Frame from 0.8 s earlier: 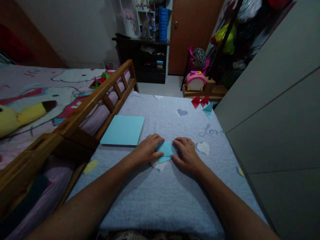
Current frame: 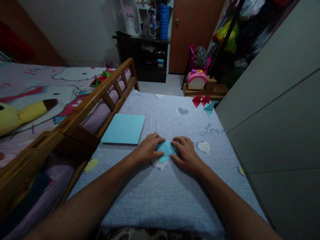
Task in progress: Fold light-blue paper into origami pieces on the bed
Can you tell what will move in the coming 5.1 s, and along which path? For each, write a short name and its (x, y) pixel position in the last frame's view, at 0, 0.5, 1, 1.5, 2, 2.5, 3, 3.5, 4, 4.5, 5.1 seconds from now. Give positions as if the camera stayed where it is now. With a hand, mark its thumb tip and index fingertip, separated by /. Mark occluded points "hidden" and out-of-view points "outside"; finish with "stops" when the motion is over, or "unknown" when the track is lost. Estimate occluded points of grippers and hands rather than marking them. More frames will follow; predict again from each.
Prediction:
folded light-blue origami paper: (166, 151) (166, 151) (166, 151) (166, 153) (166, 152) (169, 153) (168, 152) (168, 152) (173, 150) (175, 149) (172, 153)
left hand: (162, 153)/(166, 142) (162, 152)/(166, 143) (162, 153)/(166, 143) (161, 153)/(164, 145) (163, 150)/(168, 143) (167, 145)/(169, 141) (167, 145)/(168, 140) (167, 145)/(168, 140) (167, 143)/(168, 138) (172, 155)/(173, 144) (179, 171)/(169, 128)
right hand: (171, 155)/(170, 144) (171, 156)/(169, 144) (174, 154)/(169, 145) (174, 152)/(170, 145) (175, 151)/(172, 144) (176, 150)/(173, 143) (179, 156)/(172, 142) (177, 156)/(172, 143) (172, 151)/(175, 151) (174, 148)/(176, 148) (171, 154)/(172, 145)

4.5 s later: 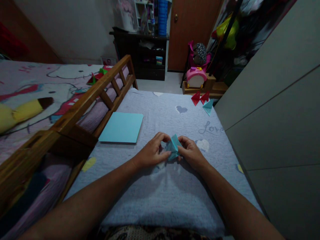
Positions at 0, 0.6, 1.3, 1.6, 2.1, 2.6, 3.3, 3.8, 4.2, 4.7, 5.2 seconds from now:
folded light-blue origami paper: (174, 147) (171, 151) (171, 148) (172, 148) (173, 150) (173, 150) (174, 149) (174, 154) (172, 146) (171, 139) (170, 140)
left hand: (170, 153)/(171, 143) (178, 169)/(168, 127) (168, 151)/(170, 135) (174, 162)/(171, 135) (175, 167)/(177, 138) (170, 148)/(175, 141) (173, 161)/(178, 140) (170, 159)/(175, 150) (164, 147)/(166, 146) (166, 144)/(166, 143) (167, 147)/(169, 135)
right hand: (172, 146)/(175, 146) (170, 153)/(171, 143) (173, 148)/(175, 136) (174, 148)/(174, 139) (174, 146)/(174, 141) (174, 148)/(173, 141) (175, 146)/(175, 137) (174, 147)/(174, 142) (177, 144)/(181, 137) (180, 148)/(174, 146) (177, 146)/(173, 147)

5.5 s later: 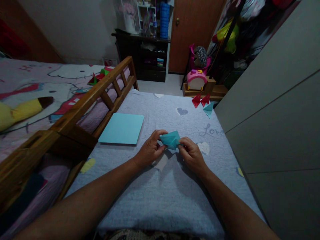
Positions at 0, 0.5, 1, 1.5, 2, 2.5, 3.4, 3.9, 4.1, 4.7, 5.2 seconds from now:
folded light-blue origami paper: (171, 140) (170, 141) (170, 139) (169, 139) (170, 139) (171, 141) (169, 142) (169, 145) stops
left hand: (165, 147)/(168, 136) (166, 149)/(170, 148) (166, 146)/(169, 146) (166, 145)/(169, 146) (166, 147)/(169, 147) (163, 148)/(171, 147) (163, 148)/(170, 147) (168, 150)/(172, 145) (169, 151)/(173, 146) (166, 152)/(170, 152) (166, 152)/(171, 150)
right hand: (180, 146)/(175, 147) (178, 148)/(173, 147) (179, 145)/(182, 145) (179, 144)/(181, 144) (180, 145)/(178, 144) (178, 144)/(178, 143) (177, 147)/(175, 146) (177, 148)/(176, 147) (177, 150)/(176, 147) (175, 151)/(174, 148) (173, 152)/(172, 149)

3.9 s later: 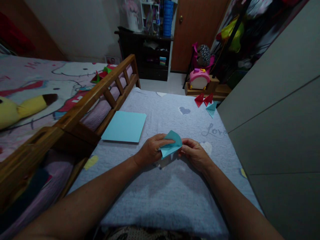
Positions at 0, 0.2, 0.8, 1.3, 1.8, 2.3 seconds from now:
left hand: (170, 149)/(175, 144) (171, 150)/(176, 144) (169, 151)/(172, 151) (169, 151)/(174, 149) (166, 150)/(172, 151) (163, 150)/(171, 152)
right hand: (180, 147)/(179, 146) (180, 148)/(179, 146) (178, 150)/(176, 147) (176, 151)/(175, 148) stops

